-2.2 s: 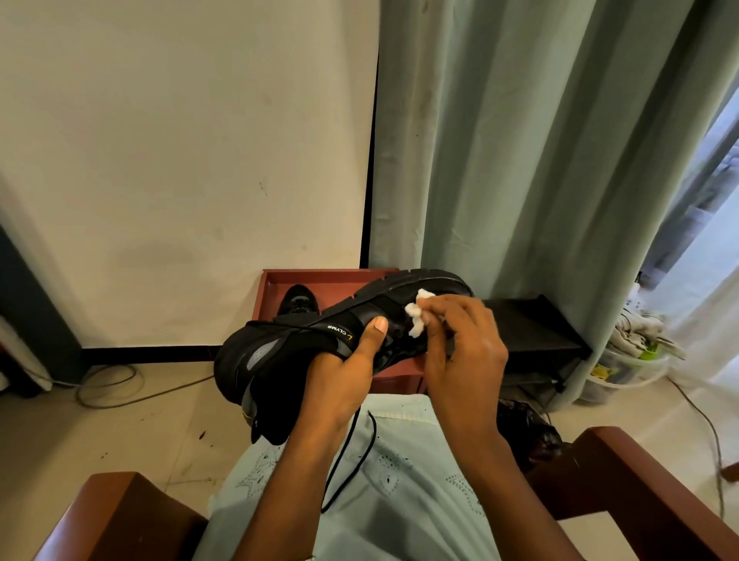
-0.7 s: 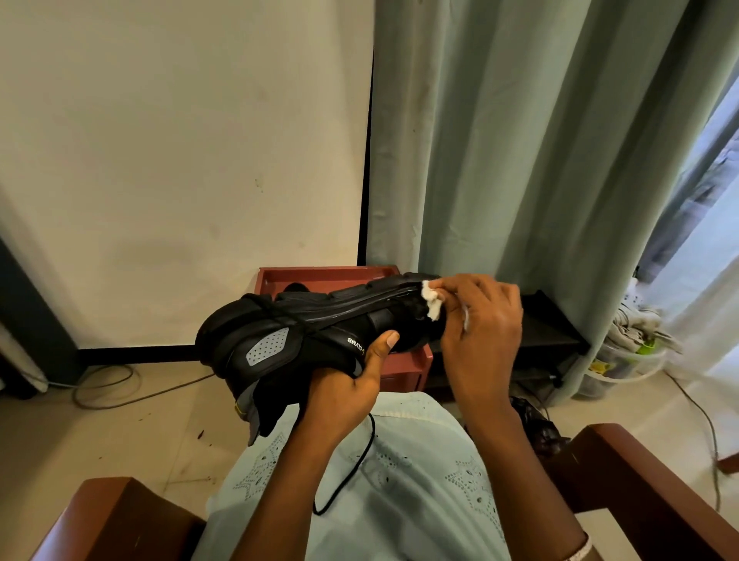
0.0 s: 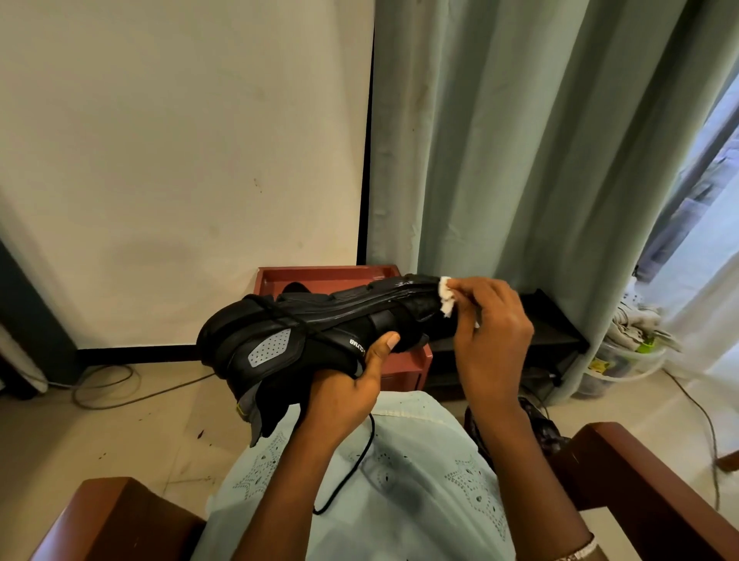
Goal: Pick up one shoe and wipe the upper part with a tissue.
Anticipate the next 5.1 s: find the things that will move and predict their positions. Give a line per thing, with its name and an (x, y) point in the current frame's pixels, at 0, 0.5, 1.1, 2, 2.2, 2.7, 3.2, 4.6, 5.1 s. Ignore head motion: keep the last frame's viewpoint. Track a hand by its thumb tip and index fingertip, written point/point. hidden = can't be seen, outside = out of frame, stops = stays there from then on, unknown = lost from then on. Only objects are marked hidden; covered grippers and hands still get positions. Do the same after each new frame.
crumpled white tissue: (446, 296) (404, 301) (394, 303) (462, 307) (463, 306) (462, 309) (452, 295) (420, 309) (394, 319)
left hand: (392, 335)/(378, 313) (396, 341)/(366, 315) (395, 343)/(371, 315) (371, 331)/(357, 313) (375, 334)/(362, 315) (370, 330)/(359, 311) (380, 331)/(376, 316) (365, 313)/(384, 309) (329, 304)/(384, 302)
right hand: (461, 293)/(454, 284) (421, 295)/(410, 284) (410, 295)/(400, 285) (473, 302)/(466, 290) (473, 301)/(466, 289) (470, 305)/(464, 292) (460, 277)/(453, 273) (437, 305)/(432, 289) (420, 316)/(405, 297)

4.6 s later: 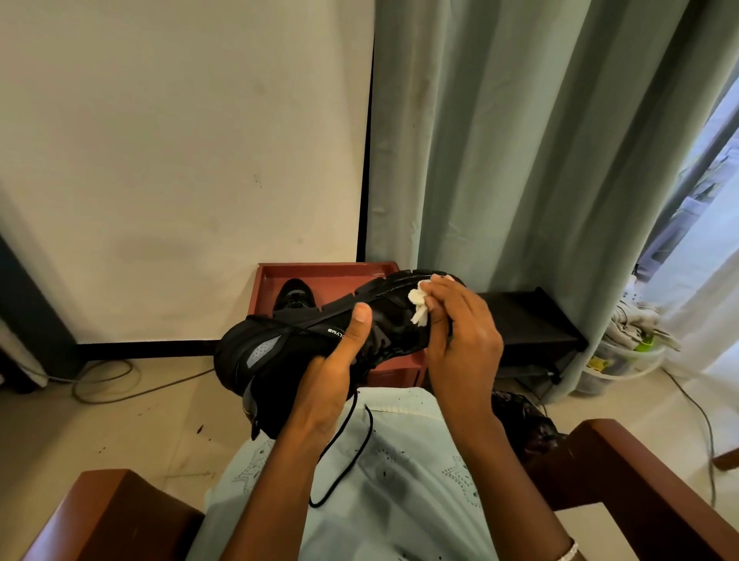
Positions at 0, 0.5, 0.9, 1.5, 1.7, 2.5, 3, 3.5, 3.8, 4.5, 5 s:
black sneaker: (335, 327) (341, 329) (338, 333) (333, 331) (332, 333) (336, 341) stops
crumpled white tissue: (419, 304) (393, 314) (359, 333) (380, 316) (391, 306) (363, 319) (406, 319) (398, 316) (408, 328) (413, 321) (404, 318)
left hand: (364, 307)/(383, 304) (327, 298)/(383, 297) (327, 295)/(385, 302) (321, 297)/(387, 294) (337, 310)/(379, 284) (369, 325)/(398, 313) (360, 338)/(381, 362) (350, 330)/(358, 374) (359, 329)/(360, 375) (357, 327)/(371, 365) (354, 319)/(364, 372)
right hand: (435, 300)/(431, 284) (419, 311)/(404, 292) (388, 330)/(368, 312) (401, 308)/(384, 293) (409, 301)/(389, 289) (369, 308)/(353, 304) (414, 312)/(396, 313) (403, 319)/(396, 306) (408, 321)/(401, 316) (417, 314)/(410, 310) (409, 314)/(398, 310)

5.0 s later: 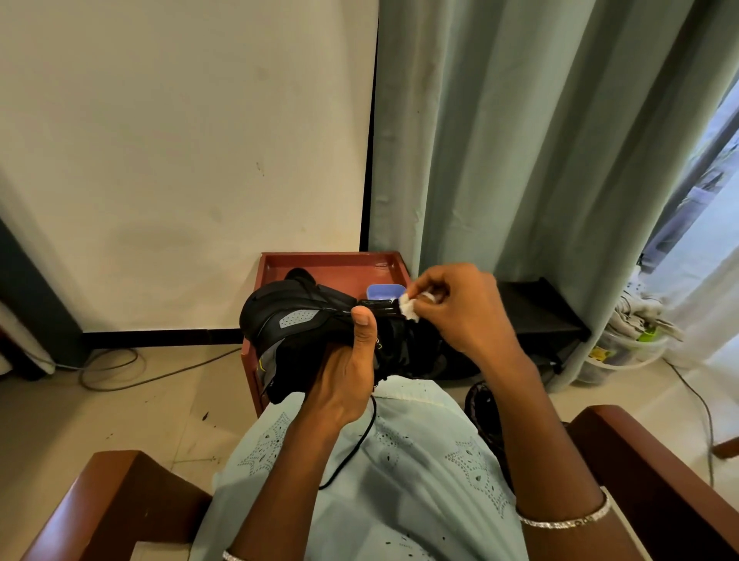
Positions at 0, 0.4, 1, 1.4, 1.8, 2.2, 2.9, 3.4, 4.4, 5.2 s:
black sneaker: (346, 329) (346, 328) (343, 326) (347, 326) (350, 321) (348, 316) (351, 314) (350, 315) (350, 318) (342, 314)
crumpled white tissue: (410, 305) (411, 301) (456, 302) (395, 307) (414, 301) (372, 310) (401, 304) (396, 298) (400, 299) (362, 322)
left hand: (361, 304)/(371, 357) (364, 308)/(384, 345) (347, 299)/(385, 347) (351, 283)/(416, 294) (341, 289)/(407, 293) (324, 284)/(415, 300) (328, 285)/(406, 289) (346, 292)/(417, 285) (347, 288)/(415, 285) (321, 284)/(413, 315)
right hand: (415, 301)/(404, 297) (426, 292)/(411, 289) (464, 302)/(460, 297) (412, 299)/(401, 294) (429, 300)/(422, 281) (385, 306)/(381, 291) (412, 299)/(405, 286) (408, 295)/(400, 281) (418, 299)/(407, 282) (377, 333)/(366, 308)

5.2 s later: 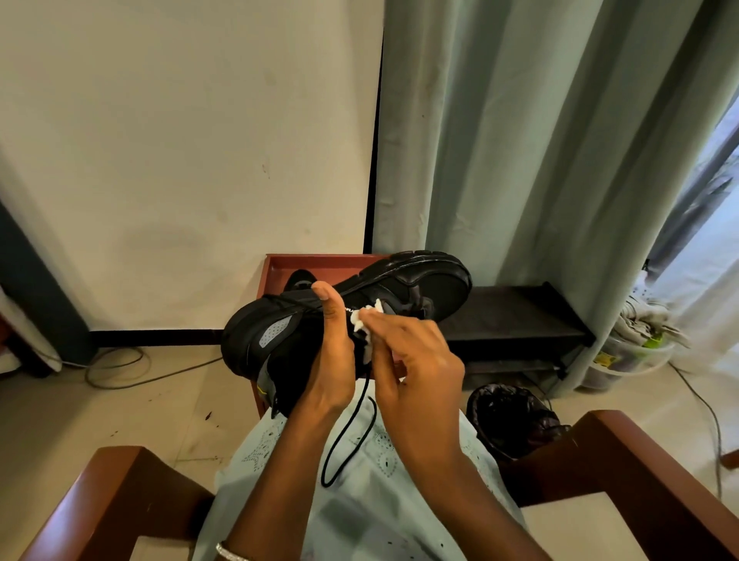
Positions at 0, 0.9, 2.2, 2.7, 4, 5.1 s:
crumpled white tissue: (363, 323) (396, 288) (455, 280) (447, 276) (380, 285) (364, 316)
left hand: (322, 285)/(413, 317) (318, 279)/(392, 275) (354, 288)/(401, 280) (349, 291)/(380, 280) (320, 288)/(383, 284) (328, 299)/(403, 309)
right hand: (378, 334)/(368, 309) (418, 291)/(407, 273) (472, 282)/(461, 272) (463, 277)/(450, 269) (385, 313)/(373, 292) (366, 323)/(357, 306)

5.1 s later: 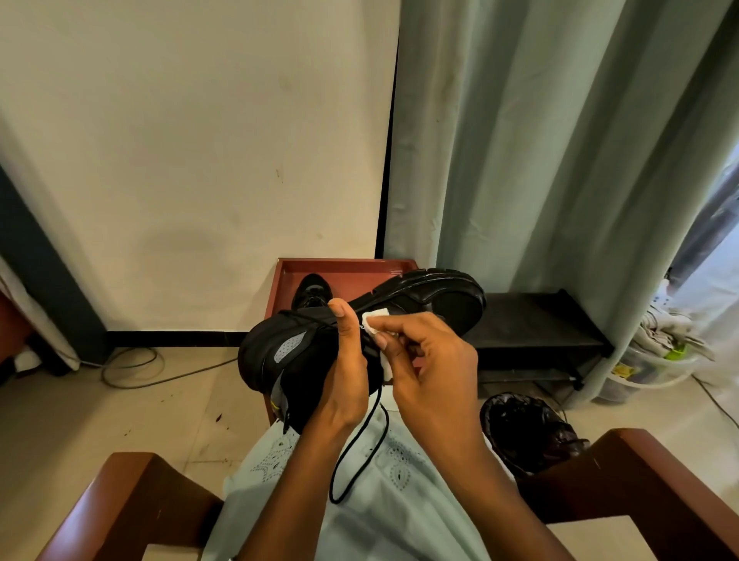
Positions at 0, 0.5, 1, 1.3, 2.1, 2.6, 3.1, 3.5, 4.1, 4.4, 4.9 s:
black sneaker: (358, 329) (358, 327) (363, 327) (367, 328) (400, 280) (387, 291) (376, 307) (364, 314) (366, 310) (367, 312) (360, 307)
crumpled white tissue: (376, 325) (383, 314) (404, 318) (408, 314) (408, 307) (422, 277) (390, 334) (366, 348) (380, 349) (372, 325) (373, 326)
left hand: (341, 308)/(417, 319) (346, 307)/(405, 311) (338, 299)/(397, 297) (345, 288)/(396, 300) (402, 297)/(422, 280) (414, 305)/(405, 295) (365, 282)/(415, 308) (349, 285)/(401, 307) (353, 283)/(413, 307) (350, 286)/(407, 308) (347, 283)/(402, 303)
right hand: (378, 333)/(370, 315) (381, 321)/(375, 308) (409, 314)/(409, 306) (422, 295)/(423, 286) (427, 292)/(421, 287) (443, 264)/(434, 258) (408, 322)/(405, 313) (381, 358)/(369, 342) (399, 350)/(388, 338) (384, 328)/(373, 315) (388, 337)/(381, 320)

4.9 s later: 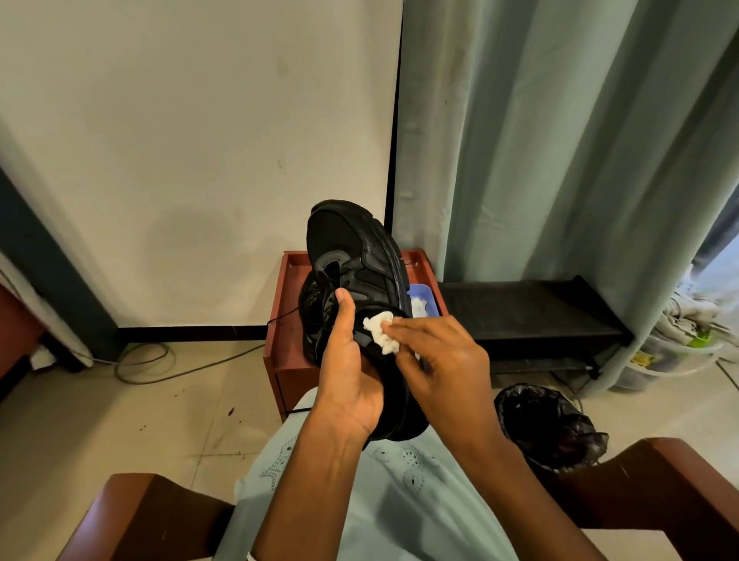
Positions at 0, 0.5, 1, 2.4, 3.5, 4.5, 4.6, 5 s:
black sneaker: (367, 312) (369, 312) (375, 317) (378, 319) (371, 324) (360, 323) (359, 323) (350, 326)
crumpled white tissue: (382, 331) (387, 334) (407, 319) (409, 300) (420, 366) (411, 382) (417, 395) (419, 348)
left hand: (353, 286)/(413, 306) (389, 300)/(414, 319) (375, 292)/(415, 305) (382, 292)/(416, 300) (371, 295)/(411, 311) (354, 291)/(390, 304) (353, 291)/(384, 304) (365, 298)/(393, 307)
right hand: (398, 343)/(391, 324) (404, 342)/(395, 324) (419, 321)/(411, 307) (417, 297)/(413, 289) (421, 375)/(408, 354) (418, 381)/(408, 373) (426, 392)/(415, 384) (427, 351)/(421, 339)

